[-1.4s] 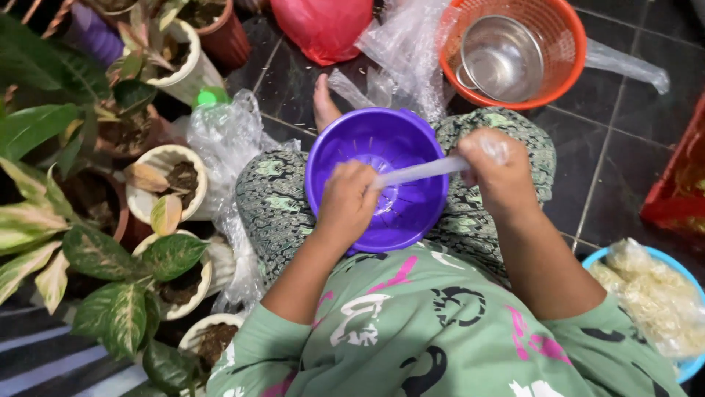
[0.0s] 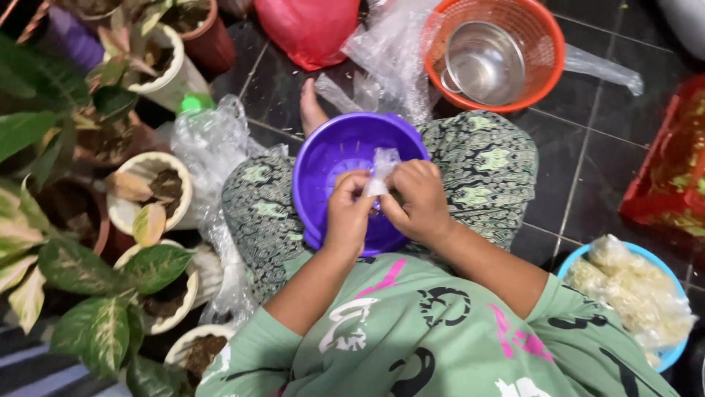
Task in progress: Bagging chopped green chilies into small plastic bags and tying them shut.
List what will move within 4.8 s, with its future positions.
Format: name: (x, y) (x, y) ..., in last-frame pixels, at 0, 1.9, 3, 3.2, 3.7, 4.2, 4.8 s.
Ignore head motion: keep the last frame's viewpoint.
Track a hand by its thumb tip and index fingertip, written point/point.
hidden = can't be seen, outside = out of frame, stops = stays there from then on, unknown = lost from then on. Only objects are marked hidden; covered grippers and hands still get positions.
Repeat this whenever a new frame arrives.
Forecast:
left hand: (378, 187)/(373, 188) (259, 194)/(267, 192) (290, 199)/(281, 188) (290, 199)/(279, 190) (289, 194)/(278, 187) (298, 159)/(289, 158) (302, 147)/(294, 147)
right hand: (378, 192)/(389, 189) outside (475, 235)/(485, 202) (472, 233)/(484, 199) (508, 206)/(529, 171) (512, 104)/(528, 83) (581, 70)/(619, 44)

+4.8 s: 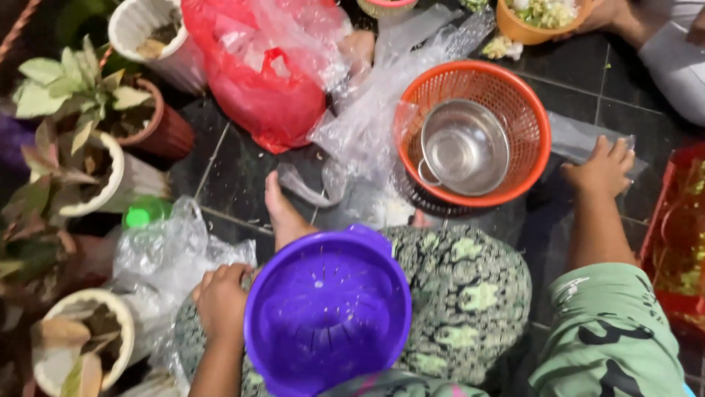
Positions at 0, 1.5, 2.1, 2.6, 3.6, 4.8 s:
purple plastic colander: (328, 312) (328, 312) (303, 257) (339, 328) (343, 337) (343, 337)
large clear plastic bag: (589, 141) hidden (360, 231) (405, 281) (141, 312) (124, 312)
left hand: (259, 276)/(252, 270) (251, 270)/(241, 267) (260, 310)/(251, 305) (279, 383)/(263, 381) (170, 360)/(159, 355) (171, 357)/(169, 341)

